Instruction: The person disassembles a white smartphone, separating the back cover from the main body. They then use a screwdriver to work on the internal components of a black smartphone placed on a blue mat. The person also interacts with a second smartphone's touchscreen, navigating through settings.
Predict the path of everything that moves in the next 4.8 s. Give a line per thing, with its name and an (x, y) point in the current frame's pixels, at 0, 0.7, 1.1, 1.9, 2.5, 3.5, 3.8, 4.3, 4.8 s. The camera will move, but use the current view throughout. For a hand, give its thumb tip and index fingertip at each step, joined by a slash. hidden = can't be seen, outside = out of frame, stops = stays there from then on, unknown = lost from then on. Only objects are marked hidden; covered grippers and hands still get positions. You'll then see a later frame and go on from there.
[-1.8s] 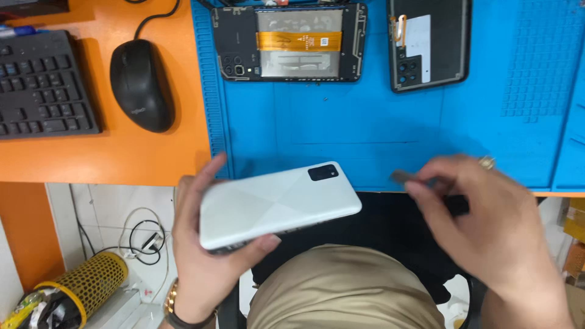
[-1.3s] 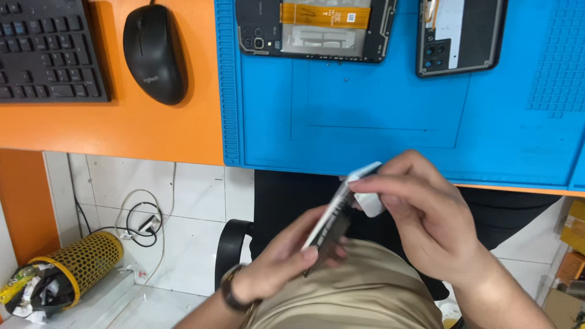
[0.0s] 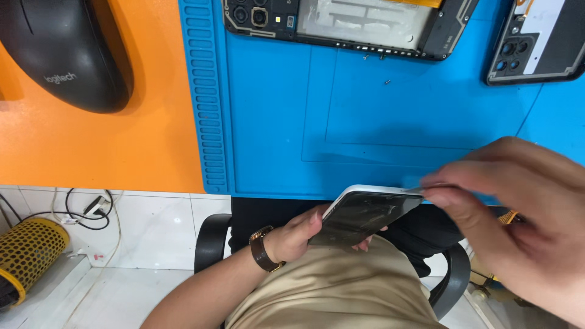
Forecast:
white phone back cover: (358, 188) (358, 186) (357, 184) (354, 175) (357, 175) (358, 176) (360, 167) (364, 174) (423, 271)
black Samsung phone body with battery: (363, 218) (358, 218) (358, 218) (359, 218) (358, 214) (354, 215) (356, 213) (365, 214) (431, 282)
thin metal pry card: (430, 188) (408, 190) hidden hidden hidden hidden (371, 182) (476, 159) outside
left hand: (318, 219)/(373, 234) (318, 220)/(373, 229) (318, 219)/(376, 233) (320, 217)/(384, 229) (318, 216)/(380, 226) (325, 214)/(368, 242) (330, 212)/(373, 238) (317, 218)/(373, 236) outside/(415, 259)
right hand: (436, 193)/(428, 182) (419, 225)/(415, 188) (420, 231)/(409, 191) (414, 217)/(401, 197) (433, 216)/(404, 191) (402, 226)/(387, 196) (395, 212)/(382, 191) (476, 172)/(449, 160) outside

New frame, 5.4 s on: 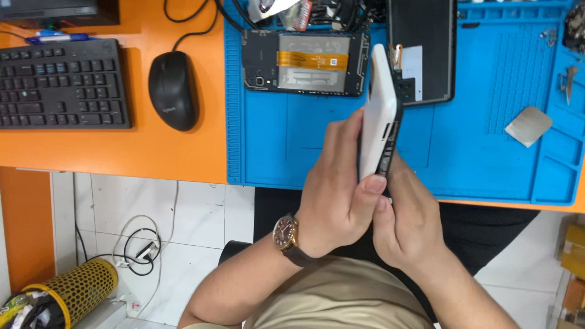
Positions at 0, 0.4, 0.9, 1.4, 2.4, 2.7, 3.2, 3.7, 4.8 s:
white phone back cover: (377, 114) (364, 111) (362, 101) (355, 136) (341, 141) (304, 138) (236, 133) (263, 137) outside
black Samsung phone body with battery: (391, 133) (393, 128) (422, 119) (422, 145) (408, 151) (388, 175) (343, 167) (337, 168) (337, 168)
small white sticker: hidden hidden (391, 94) (398, 117) (387, 130) (378, 146) (352, 141) (345, 145) (345, 145)
left hand: (376, 182)/(367, 114) (354, 168)/(372, 129) (334, 160)/(379, 127) (324, 166)/(370, 160) (306, 174)/(352, 171) (274, 167)/(324, 148) (202, 170)/(268, 124) (216, 162)/(281, 118) (394, 230)/(401, 193)
right hand: (380, 201)/(378, 147) (389, 200)/(376, 170) (424, 189)/(391, 169) (433, 207)/(392, 179) (422, 207)/(389, 178) (398, 227)/(379, 201) (327, 213)/(311, 214) (495, 211)/(518, 195) outside

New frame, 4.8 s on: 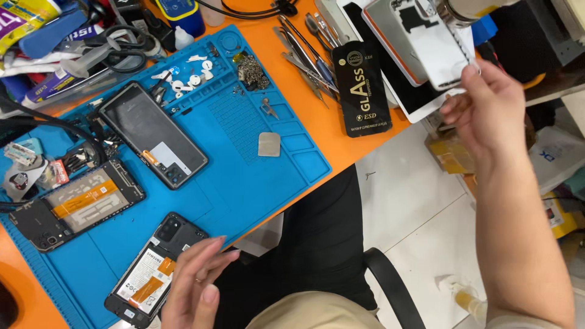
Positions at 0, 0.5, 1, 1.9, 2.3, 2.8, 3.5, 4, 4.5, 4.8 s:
white phone back cover: (433, 38) (418, 28) (412, 42) stops
black Samsung phone body with battery: (154, 270) (154, 270) (154, 270) (166, 269) (163, 271) (163, 271) (165, 269) (155, 269) stops
tiny black phone part: hidden hidden hidden hidden (418, 49) (416, 48) (450, 72) (486, 99) (487, 179) hidden
left hand: (213, 287)/(218, 247) (172, 300)/(174, 262) (131, 310)/(108, 282) (182, 304)/(135, 268) (172, 307)/(130, 269) (172, 307)/(133, 266) (174, 304)/(136, 268) (164, 300)/(129, 271) stops
right hand: (462, 72)/(453, 63) (456, 44)/(466, 33) (426, 89)/(421, 90) (457, 68)/(441, 48) (443, 68)/(424, 50) (423, 53)/(420, 49) (452, 51)/(452, 53) (482, 112)/(480, 101) (471, 192)/(480, 184) (487, 175)/(489, 169)

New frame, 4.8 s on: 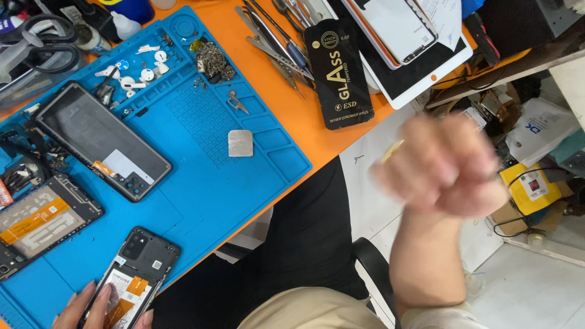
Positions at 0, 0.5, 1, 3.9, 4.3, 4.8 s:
right hand: (483, 176)/(484, 169) (464, 27)/(458, 27) (466, 27)/(464, 24) outside outside (229, 74)/(212, 37)

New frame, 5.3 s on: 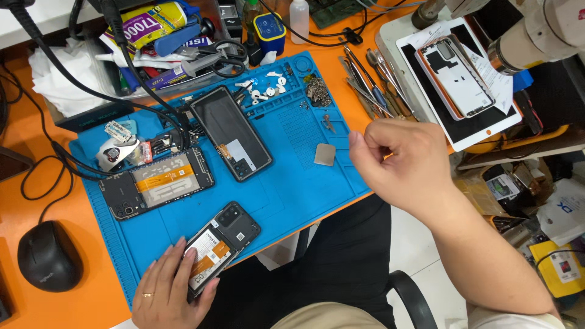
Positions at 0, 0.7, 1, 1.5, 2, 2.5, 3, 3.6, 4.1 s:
black Samsung phone body with battery: (216, 249) (216, 251) (218, 250) (199, 247) stops
left hand: (219, 283)/(190, 254) (220, 285)/(190, 257) (220, 284)/(191, 257) (328, 314)/(313, 244) outside/(335, 262) outside/(349, 261) (311, 294)/(263, 205) (274, 318)/(264, 283) (268, 296)/(253, 285)
right hand: (354, 138)/(385, 171) (349, 142)/(368, 64) (370, 164)/(397, 68) (282, 208)/(272, 130) (275, 226)/(276, 136) (269, 228)/(280, 134) (284, 220)/(287, 141) (416, 220)/(421, 211) (394, 215)/(399, 196)

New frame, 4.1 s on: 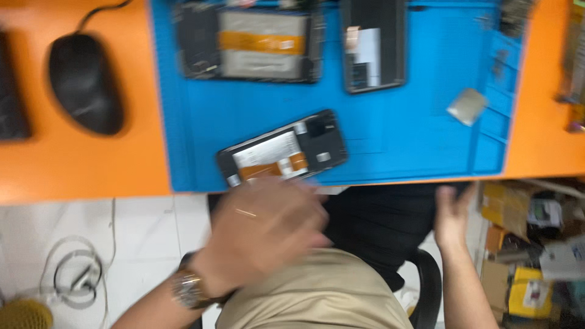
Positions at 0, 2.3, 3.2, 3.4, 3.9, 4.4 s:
black Samsung phone body with battery: (282, 154) (307, 138) (305, 133) (306, 135) stops
metal tweezers: hidden hidden (368, 175) (372, 171) (394, 155) (384, 192)
small white sticker: (300, 128) (300, 128) (300, 128) (329, 112) (339, 104) (336, 134)
left hand: (330, 242)/(316, 223) (309, 178)/(296, 144) (306, 174)/(295, 137) stops

